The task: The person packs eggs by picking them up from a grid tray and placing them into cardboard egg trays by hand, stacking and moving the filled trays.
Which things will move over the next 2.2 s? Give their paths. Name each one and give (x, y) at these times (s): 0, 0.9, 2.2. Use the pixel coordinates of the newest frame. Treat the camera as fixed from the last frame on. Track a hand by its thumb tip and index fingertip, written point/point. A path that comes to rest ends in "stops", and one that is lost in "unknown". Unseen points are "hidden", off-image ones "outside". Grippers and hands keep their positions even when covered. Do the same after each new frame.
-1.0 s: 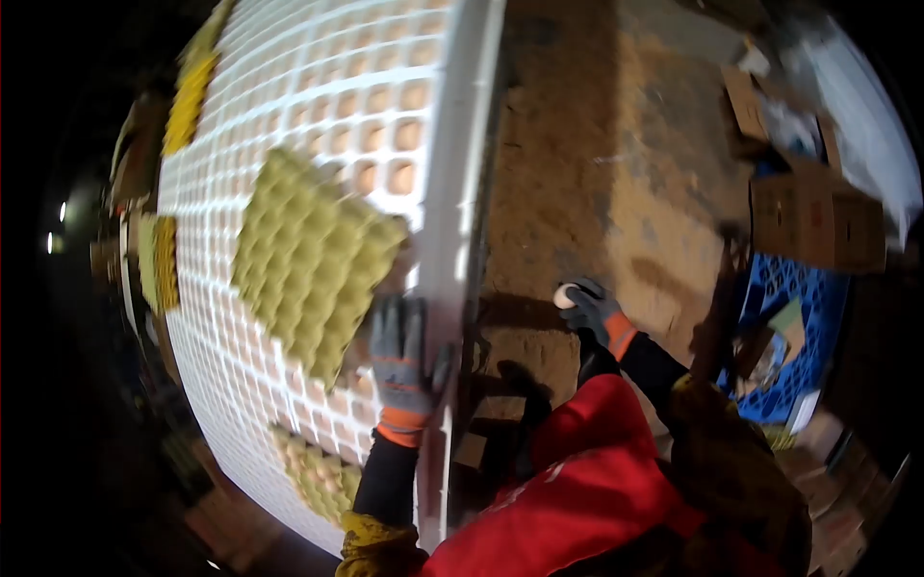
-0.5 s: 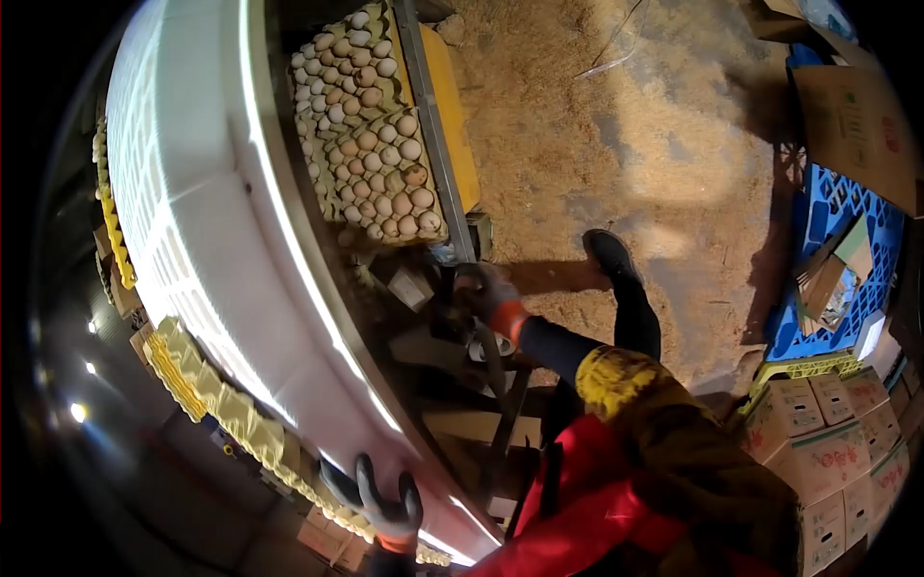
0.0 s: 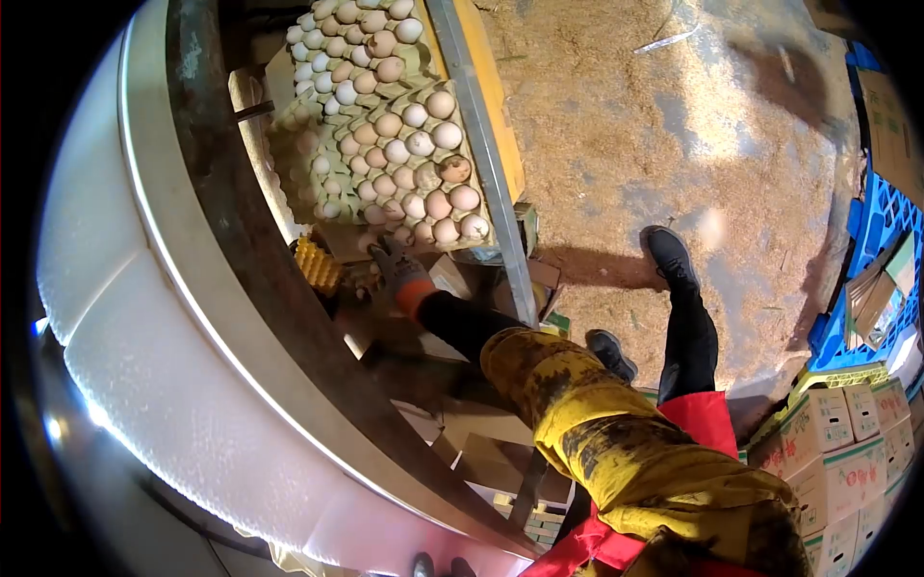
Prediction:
empty green cardboard egg tray: (264, 495) (270, 499) (184, 429)
left hand: (452, 558)/(433, 554) outside outside
right hand: (377, 279)/(370, 244) outside (177, 447)/(163, 431)

